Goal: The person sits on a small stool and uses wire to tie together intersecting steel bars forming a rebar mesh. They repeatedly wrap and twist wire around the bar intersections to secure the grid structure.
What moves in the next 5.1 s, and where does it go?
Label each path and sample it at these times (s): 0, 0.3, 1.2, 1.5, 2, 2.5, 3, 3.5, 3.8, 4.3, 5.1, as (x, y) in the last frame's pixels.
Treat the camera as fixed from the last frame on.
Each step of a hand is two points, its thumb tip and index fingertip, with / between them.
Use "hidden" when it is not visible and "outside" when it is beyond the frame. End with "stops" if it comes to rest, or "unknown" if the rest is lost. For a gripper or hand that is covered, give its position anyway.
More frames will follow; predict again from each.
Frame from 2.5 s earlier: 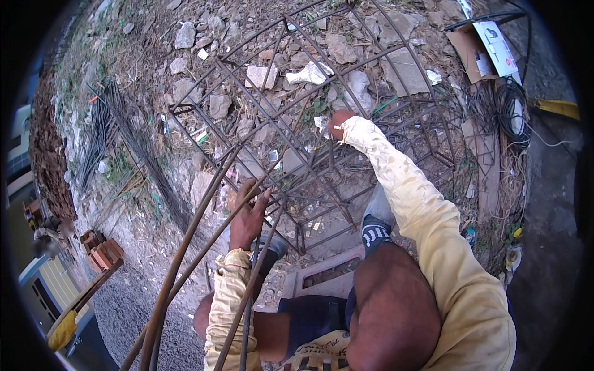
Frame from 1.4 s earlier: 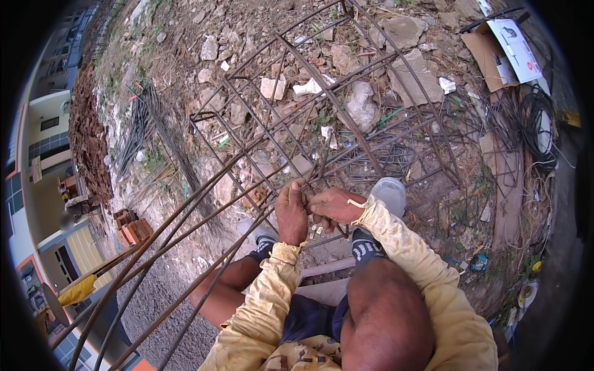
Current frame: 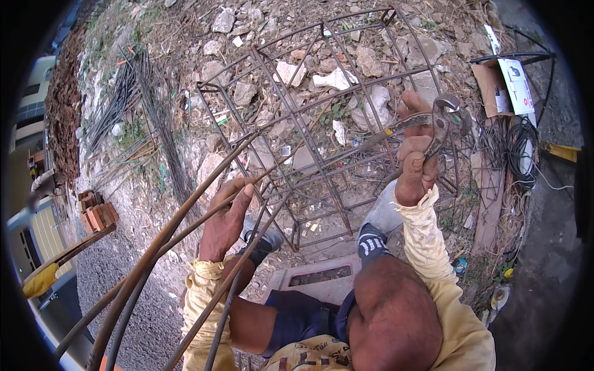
steel tying pincers: (440, 132) (360, 126) (331, 141) (334, 143) (319, 138) (408, 159) (421, 167) hidden hidden hidden hidden
short thin tie wire: hidden hidden hidden hidden hidden hidden (302, 233) (344, 159) (331, 136) (320, 120) (318, 113)
left hand: (248, 191)/(251, 187) (239, 178)/(250, 201) (237, 178)/(252, 203) (238, 176)/(253, 200) (240, 178)/(253, 202) (235, 208)/(244, 209) (290, 218)/(301, 237) (325, 113)/(336, 126) (324, 120)/(323, 123) (323, 101)/(319, 96) (329, 96)/(325, 90)
right hand: (418, 147)/(399, 135) (354, 136)/(358, 122) (327, 127)/(326, 129) (329, 123)/(329, 126) (320, 123)/(320, 126) (399, 171)/(407, 159) (409, 172)/(421, 160) (350, 168)/(347, 168) (335, 131)/(330, 132) (315, 123)/(315, 129) (322, 116)/(318, 109)

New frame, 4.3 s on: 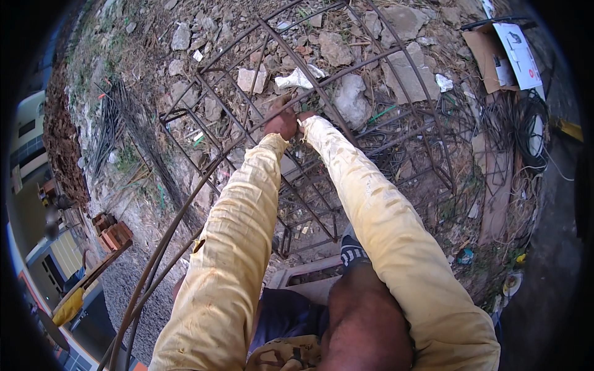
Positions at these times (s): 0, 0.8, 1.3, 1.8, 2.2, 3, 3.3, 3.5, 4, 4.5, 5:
short thin tie wire: (298, 119) (294, 113) (293, 107) (314, 104) (297, 116) (291, 110) (294, 114) (298, 111) (296, 112) (288, 114) (289, 113)
left hand: (293, 102)/(290, 96) (300, 94)/(297, 87) (298, 95)/(291, 98) (313, 99)/(309, 98) (292, 116)/(285, 117) (285, 112)/(272, 114) (289, 111)/(283, 110) (294, 106)/(291, 105) (290, 112)/(291, 110) (278, 118)/(266, 120) (283, 111)/(270, 108)
right hand: (297, 120)/(297, 127) (300, 115)/(295, 107) (298, 111)/(295, 104) (310, 103)/(311, 100) (298, 105)/(301, 104) (298, 105)/(300, 102) (300, 108)/(301, 106) (298, 103)/(300, 103) (297, 100)/(296, 102) (292, 107)/(296, 101) (288, 109)/(306, 100)

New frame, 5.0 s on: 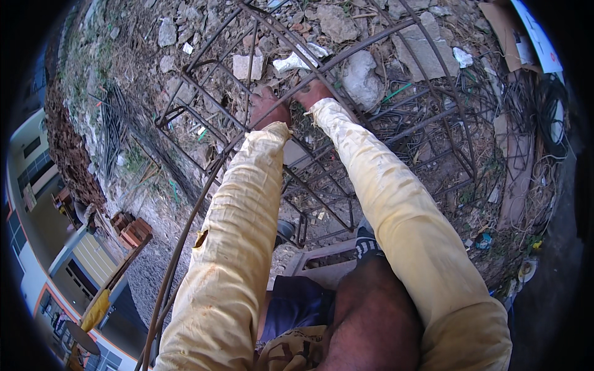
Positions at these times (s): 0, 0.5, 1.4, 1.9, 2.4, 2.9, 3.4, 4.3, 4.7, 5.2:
short thin tie wire: (289, 98) (291, 102) (289, 99) (293, 97) (301, 90) (301, 88) (302, 90) (298, 97) (291, 91) (304, 87)
left hand: (282, 98)/(268, 96) (282, 97)/(277, 96) (281, 87)/(274, 95) (285, 82)/(278, 98) (296, 88)/(295, 87) (294, 80)/(295, 90) (294, 85)/(296, 85) (296, 99)/(283, 86) (311, 109)/(289, 87) (293, 98)/(294, 87)
right hand: (287, 95)/(306, 81) (288, 93)/(300, 87) (289, 88)/(307, 75) (293, 86)/(308, 77) (301, 84)/(310, 80) (304, 89)/(304, 88) (302, 90)/(301, 92) (300, 102)/(302, 99) (294, 95)/(296, 87) (299, 78)/(304, 79)

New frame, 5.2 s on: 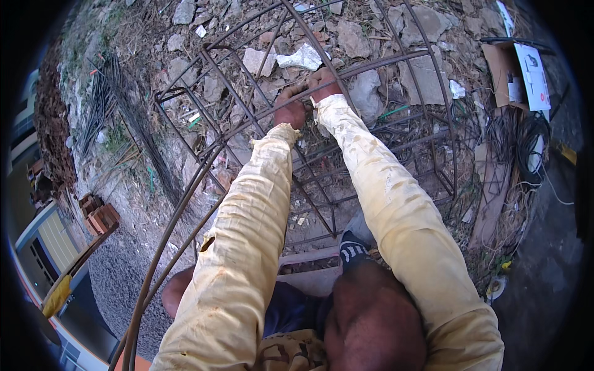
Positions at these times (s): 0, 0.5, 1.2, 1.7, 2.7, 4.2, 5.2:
steel tying pincers: hidden hidden hidden hidden (390, 173) (324, 92) (317, 113)
short thin tie wire: (307, 91) (302, 102) hidden hidden hidden hidden hidden
left hand: (296, 99)/(299, 89) (297, 107)/(296, 106) (305, 156)/(295, 137) (255, 324)/(254, 315) (183, 318)/(178, 306) (181, 313)/(181, 304) (181, 313)/(180, 303)
right hand: (304, 82)/(308, 84) (306, 103)/(307, 101) (413, 161)/(414, 158) (403, 138)/(400, 145) (374, 164)/(377, 158) (317, 108)/(324, 98) (318, 124)/(334, 116)

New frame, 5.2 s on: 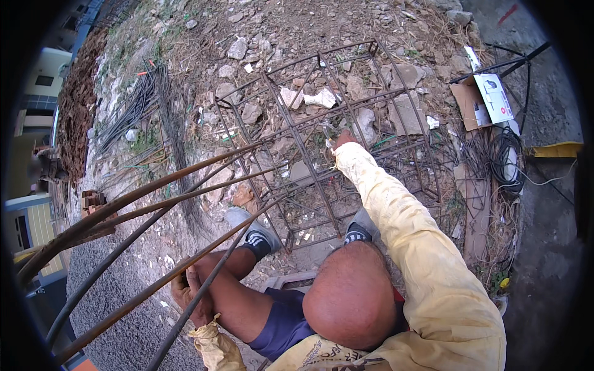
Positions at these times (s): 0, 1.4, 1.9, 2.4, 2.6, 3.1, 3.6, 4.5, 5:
steel tying pincers: (332, 140) (332, 136) (336, 140) (334, 142) (347, 135) (342, 124) (335, 145) (350, 140) (455, 120)
left hand: (190, 265)/(191, 259) (190, 263)/(191, 260) (190, 263)/(190, 260) (189, 265)/(190, 261) (190, 264)/(190, 260) (193, 264)/(189, 259) (190, 262)/(190, 259) (197, 262)/(194, 257) (260, 280)/(253, 263)
right hand: (333, 148)/(344, 143) (334, 139)/(340, 143) (335, 138)/(341, 142) (336, 139)/(339, 140) (347, 140)/(353, 133) (342, 136)/(346, 131) (333, 135)/(338, 144) (356, 151)/(363, 147) (479, 151)/(465, 131)

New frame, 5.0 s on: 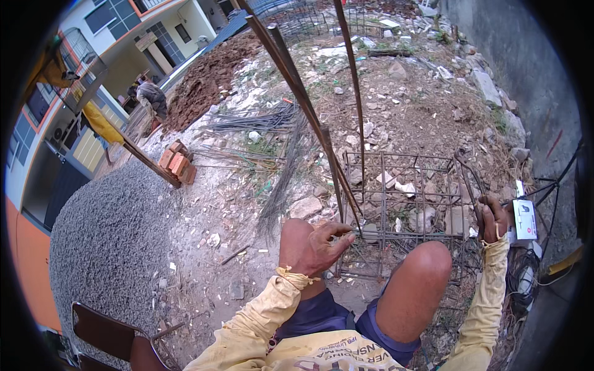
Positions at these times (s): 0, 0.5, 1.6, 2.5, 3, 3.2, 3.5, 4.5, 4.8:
steel tying pincers: (476, 191) (452, 218) (490, 221) (435, 215) hidden hidden hidden hidden hidden
short thin tie wire: hidden hidden hidden (478, 301) (448, 242) (415, 225) (399, 226) (387, 223) (386, 216)
left hand: (353, 236)/(350, 229) (435, 206)/(448, 213) (499, 199)/(494, 195) (432, 199)/(429, 202) (436, 232)/(430, 232) (402, 214)/(405, 219) (388, 212)/(389, 218) (369, 213)/(367, 215) (373, 210)/(370, 214)
right hand: (486, 207)/(481, 200) (487, 224)/(479, 208) (528, 171)/(524, 163) (478, 298)/(475, 301) (456, 247)/(455, 244) (425, 227)/(423, 227) (411, 227)/(408, 227) (416, 223)/(414, 220) (406, 221)/(405, 217)

